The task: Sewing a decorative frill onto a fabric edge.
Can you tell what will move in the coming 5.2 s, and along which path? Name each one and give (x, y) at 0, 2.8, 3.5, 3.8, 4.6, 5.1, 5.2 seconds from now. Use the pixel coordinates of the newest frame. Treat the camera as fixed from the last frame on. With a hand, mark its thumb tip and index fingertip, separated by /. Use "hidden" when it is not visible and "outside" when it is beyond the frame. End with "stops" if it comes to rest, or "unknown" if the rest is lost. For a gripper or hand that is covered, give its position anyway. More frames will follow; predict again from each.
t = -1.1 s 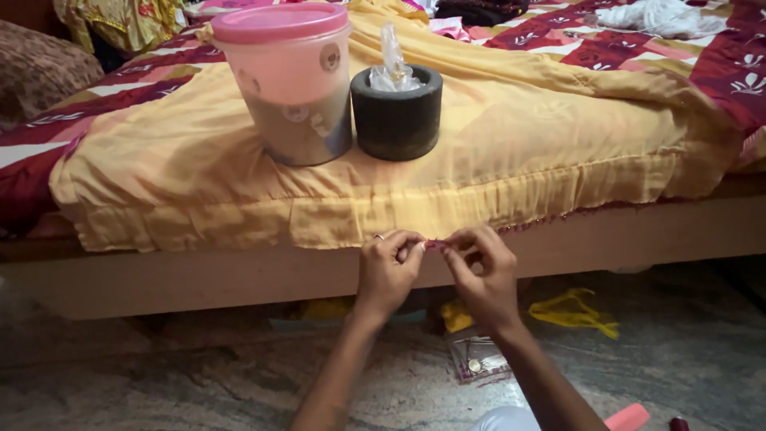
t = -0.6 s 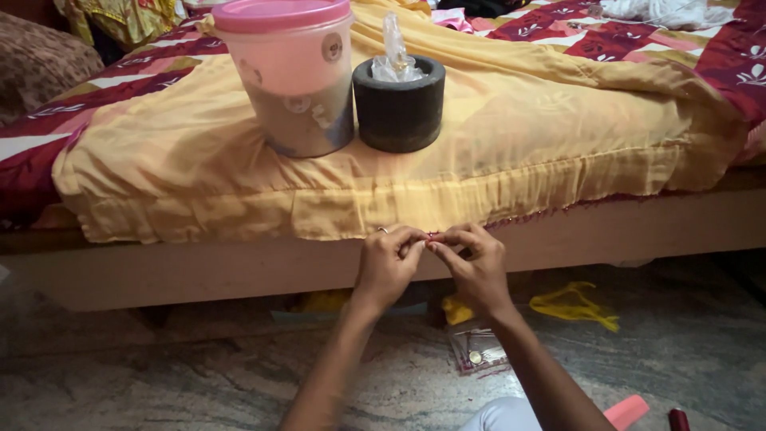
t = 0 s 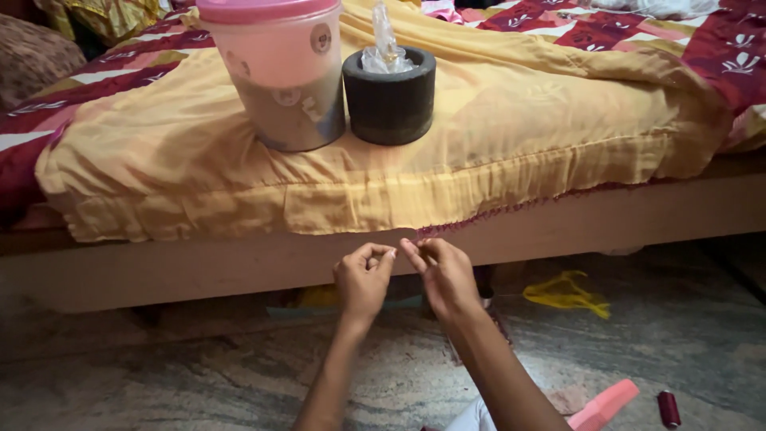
left hand: (391, 250)/(388, 254) (404, 258)/(408, 257) (402, 254)/(406, 257) (401, 254)/(404, 256) (407, 243)/(394, 257) (406, 243)/(403, 243) (408, 252)/(409, 251)

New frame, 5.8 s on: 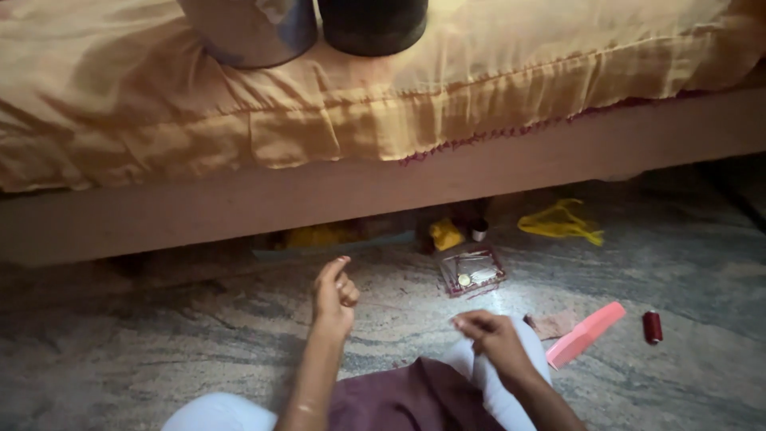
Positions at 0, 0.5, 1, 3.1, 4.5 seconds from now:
left hand: (344, 259)/(346, 261) (380, 314)/(379, 314) (363, 351)/(362, 350) (304, 387)/(304, 384) (364, 336)/(374, 327)
right hand: (464, 323)/(457, 322) (496, 279)/(496, 278) (463, 291)/(465, 292) (439, 331)/(437, 326) (390, 345)/(386, 341)

